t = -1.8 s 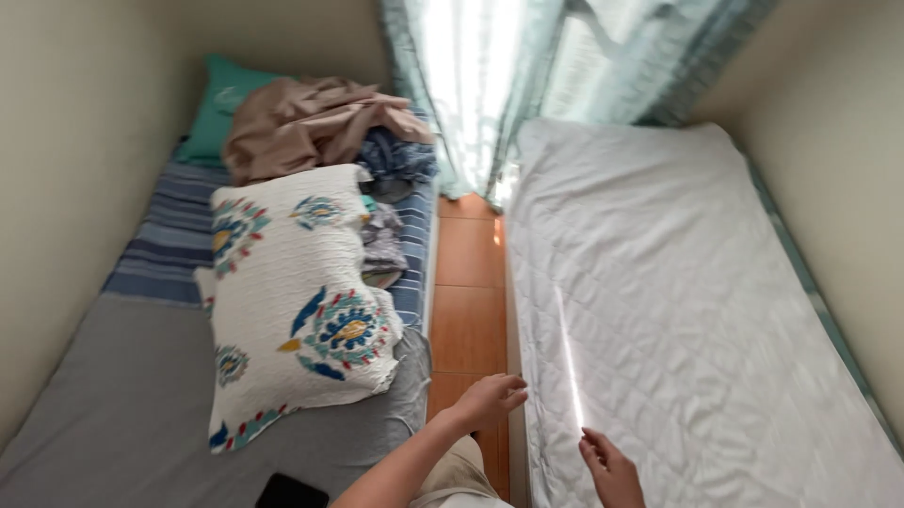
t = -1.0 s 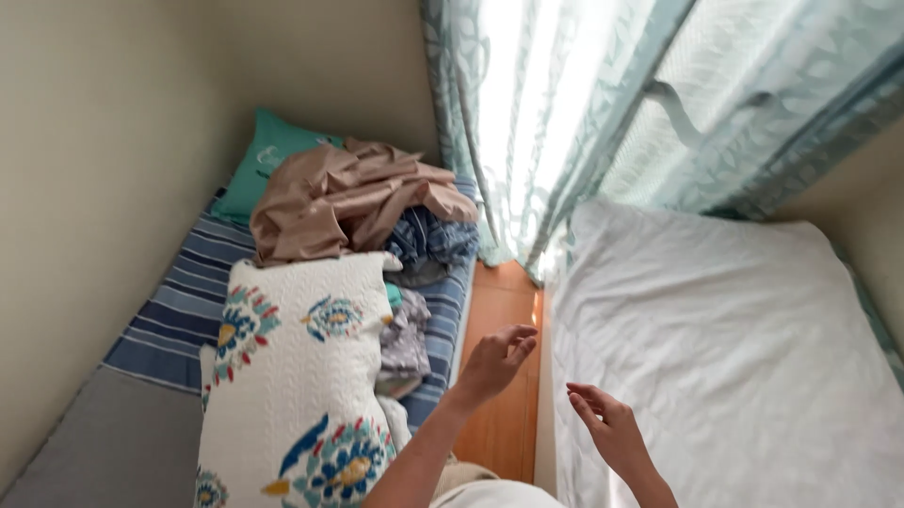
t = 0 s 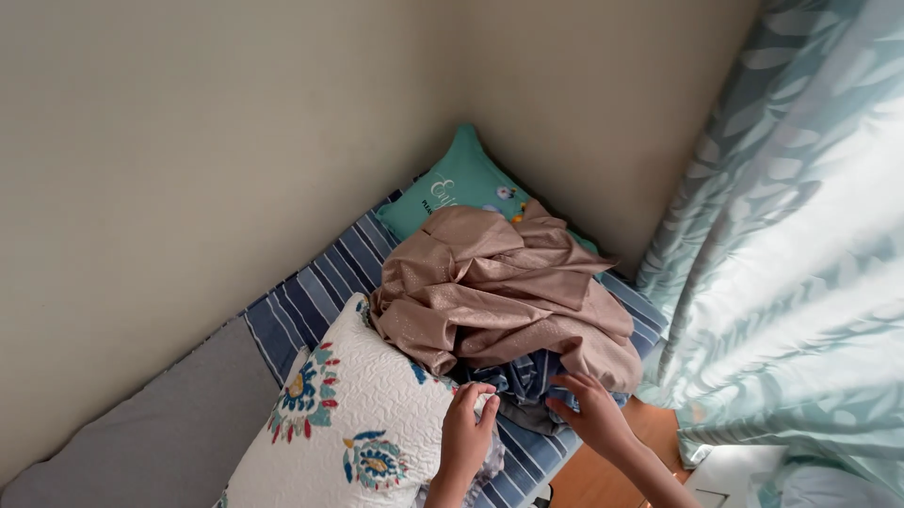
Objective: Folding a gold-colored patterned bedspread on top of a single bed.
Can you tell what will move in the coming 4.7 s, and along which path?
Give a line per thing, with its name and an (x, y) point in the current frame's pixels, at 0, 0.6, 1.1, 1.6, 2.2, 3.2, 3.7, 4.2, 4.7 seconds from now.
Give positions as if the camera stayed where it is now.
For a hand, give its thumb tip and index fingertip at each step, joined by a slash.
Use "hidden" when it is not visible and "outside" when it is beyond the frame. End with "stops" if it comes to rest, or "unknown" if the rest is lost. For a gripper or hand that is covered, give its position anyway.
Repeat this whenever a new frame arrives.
gold patterned bedspread: (501, 294) (509, 275) (505, 277) (629, 357) outside hidden outside outside outside
left hand: (495, 395)/(491, 390) (518, 365)/(492, 324) (501, 308)/(493, 283) outside/(786, 505) outside unknown
right hand: (549, 401)/(552, 377) (540, 321)/(535, 305) (620, 347)/(627, 327) (684, 491)/(746, 429) outside unknown

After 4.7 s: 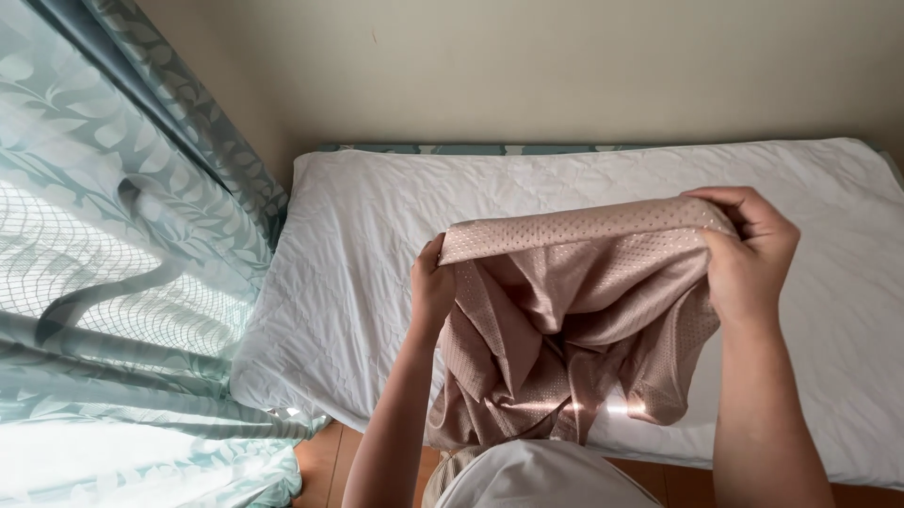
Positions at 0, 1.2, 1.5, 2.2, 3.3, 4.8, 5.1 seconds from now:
gold patterned bedspread: (572, 310) (576, 323) (561, 326) (561, 322) (561, 308) (543, 323) (530, 322)
left hand: (451, 254)/(455, 229) (547, 269)/(546, 270) (525, 335)/(513, 311) (535, 318)/(539, 322) (571, 342)/(567, 333) (496, 282)/(447, 248) (563, 312)/(568, 290)
right hand: (701, 223)/(694, 203) (542, 319)/(556, 294) (616, 325)/(604, 316) (598, 356)/(595, 357) (602, 312)/(597, 309) (652, 283)/(640, 273) (586, 311)/(586, 286)

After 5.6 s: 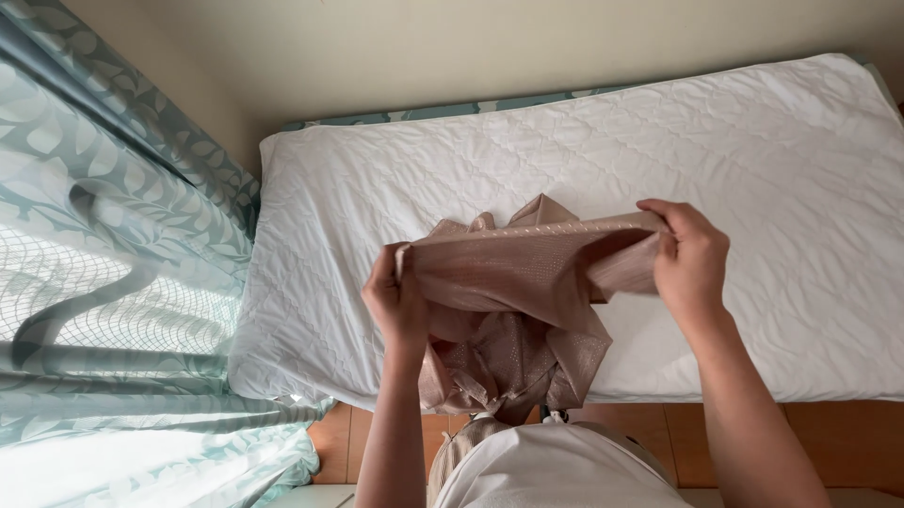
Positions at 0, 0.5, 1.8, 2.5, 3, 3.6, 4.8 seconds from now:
gold patterned bedspread: (516, 296) (502, 314) (518, 317) (499, 326) (482, 322) (536, 317) (513, 321)
left hand: (410, 257)/(416, 251) (537, 290)/(541, 256) (503, 302)/(501, 300) (496, 315)/(501, 295) (526, 314)/(532, 297) (417, 293)/(418, 268) (412, 297)/(411, 284)
right hand: (663, 229)/(639, 205) (587, 276)/(569, 258) (638, 250)/(644, 259) (577, 299)/(574, 292) (549, 331)/(543, 308) (713, 221)/(713, 235) (556, 247)/(576, 180)

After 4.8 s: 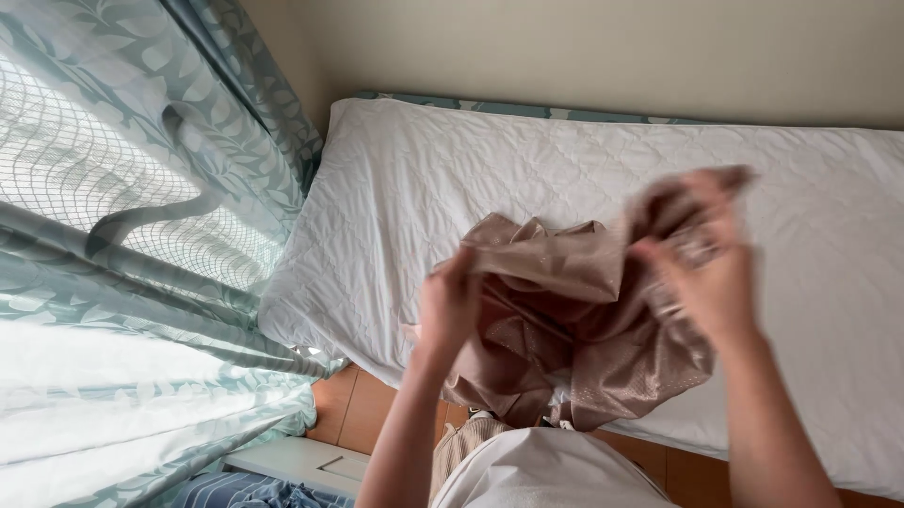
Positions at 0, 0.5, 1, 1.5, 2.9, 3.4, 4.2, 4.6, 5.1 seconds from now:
gold patterned bedspread: (572, 317) (576, 309) (582, 316) (604, 325) (486, 233) (485, 229) (491, 252) (496, 250) (478, 246)
left hand: (475, 271)/(477, 259) (493, 306)/(489, 298) (453, 310)/(449, 310) (459, 341)/(457, 334) (407, 241)/(385, 229) (419, 182)/(418, 162) (404, 222)/(411, 204) (423, 254)/(423, 238) (393, 256)/(385, 234)
right hand: (637, 255)/(674, 195) (711, 256)/(699, 232) (720, 219)/(715, 218) (759, 180)/(758, 180) (416, 214)/(411, 209) (437, 176)/(442, 148) (386, 265)/(408, 240) (412, 321)/(429, 311) (399, 308)/(400, 306)

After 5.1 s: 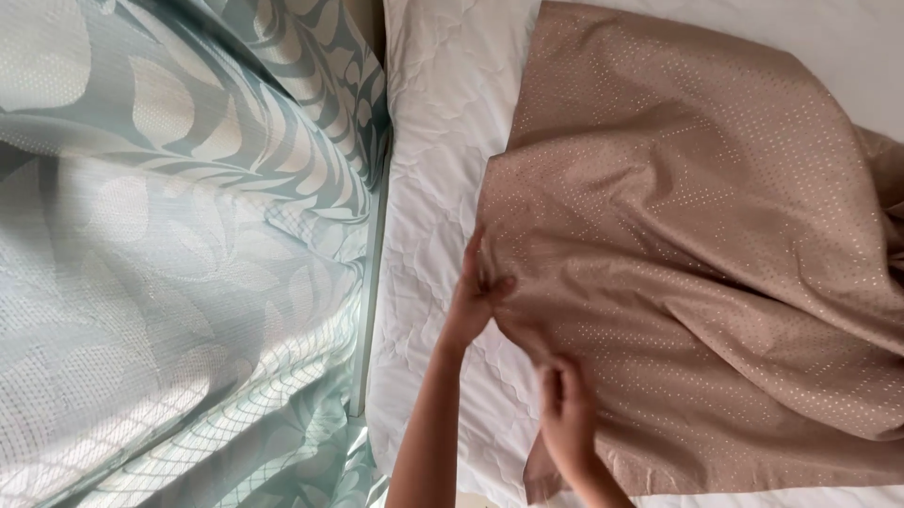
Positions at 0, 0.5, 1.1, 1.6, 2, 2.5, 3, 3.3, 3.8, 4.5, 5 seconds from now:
gold patterned bedspread: (699, 254) (681, 253) (672, 260) (729, 280) (772, 276) (831, 285) (846, 287) (853, 269) (861, 279) (820, 296) (729, 282)
left hand: (510, 277)/(483, 233) (505, 303)/(477, 275) (431, 349)/(426, 340) (711, 455)/(705, 424) (714, 404)/(714, 376) (781, 436)/(758, 418) (784, 383)/(774, 367) (755, 345)/(719, 336) (766, 411)/(773, 403) (765, 502)/(767, 485) (533, 385)/(478, 389)
right hand: (544, 370)/(543, 363) (521, 377)/(548, 355) (504, 418)/(504, 398) (805, 437)/(818, 432) (878, 361)/(868, 351) outside/(901, 377) outside outside outside (780, 414)/(761, 404) (755, 421)/(729, 402)

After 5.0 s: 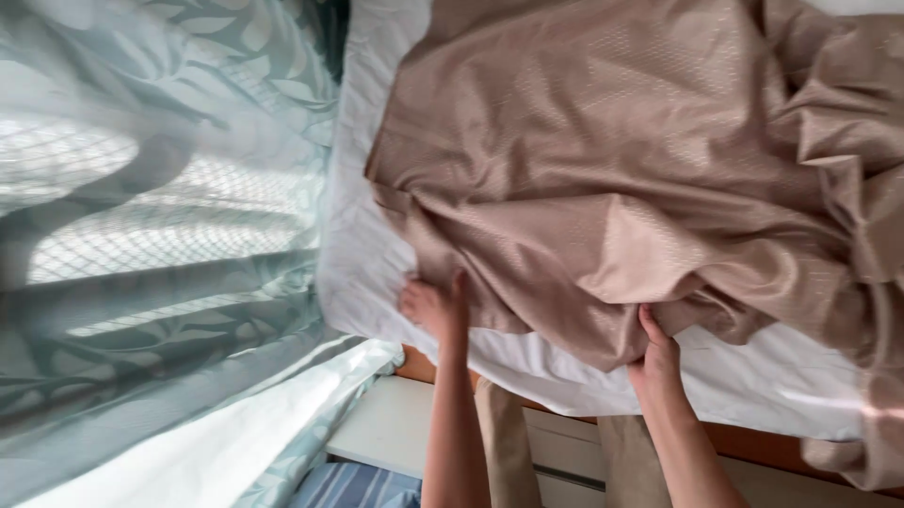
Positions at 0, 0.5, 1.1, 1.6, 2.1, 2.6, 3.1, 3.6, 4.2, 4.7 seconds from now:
gold patterned bedspread: (643, 183) (590, 182) (554, 182) (544, 183) (562, 188) (618, 185) (618, 185) (588, 158) (564, 162) (564, 162)
left hand: (457, 274)/(409, 276) (344, 316)/(338, 319) (411, 276)/(427, 273) (381, 284)/(387, 283) (353, 312)/(353, 312) (380, 155)/(375, 150) outside outside outside outside
right hand: (651, 308)/(639, 299) (604, 345)/(616, 348) (397, 361)/(441, 295) (461, 250)/(462, 263) (374, 342)/(380, 319) (452, 204)/(450, 190) outside outside outside (633, 34)/(644, 22)

